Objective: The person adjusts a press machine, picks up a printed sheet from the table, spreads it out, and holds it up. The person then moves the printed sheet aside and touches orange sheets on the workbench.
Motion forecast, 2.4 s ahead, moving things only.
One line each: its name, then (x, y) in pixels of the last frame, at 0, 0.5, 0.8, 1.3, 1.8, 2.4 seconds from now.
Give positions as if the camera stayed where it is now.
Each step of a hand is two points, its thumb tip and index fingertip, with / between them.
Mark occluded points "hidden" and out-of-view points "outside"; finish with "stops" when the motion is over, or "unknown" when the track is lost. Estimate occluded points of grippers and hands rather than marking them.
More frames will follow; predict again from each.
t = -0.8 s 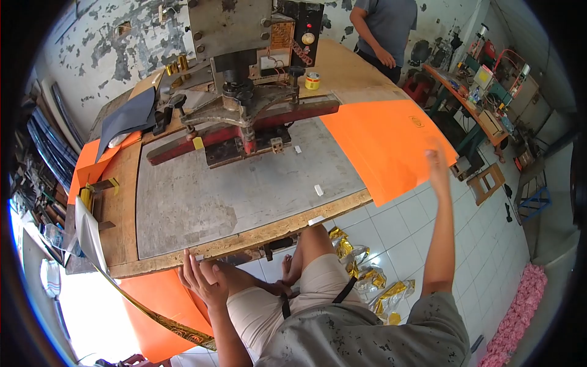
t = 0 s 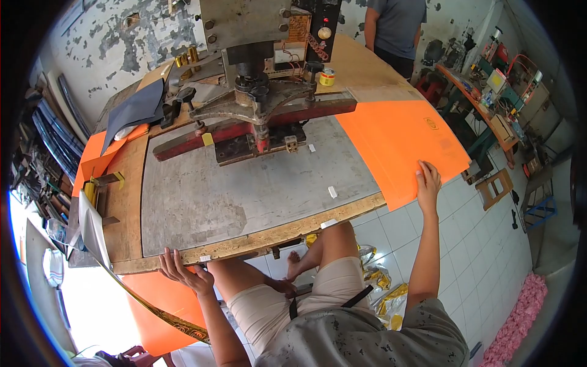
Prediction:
orange sheet with gold print: (402, 149) (404, 149) (405, 150) (406, 151) (410, 149) (411, 136)
left hand: (195, 264)/(173, 250) (193, 264)/(174, 250) (194, 265)/(174, 251) (201, 268)/(175, 255) (389, 216)/(399, 196) (406, 187)/(411, 176)
right hand: (418, 172)/(421, 162) (419, 172)/(421, 162) (418, 174)/(420, 163) (414, 182)/(417, 170) (454, 176)/(450, 175) (457, 159)/(457, 159)

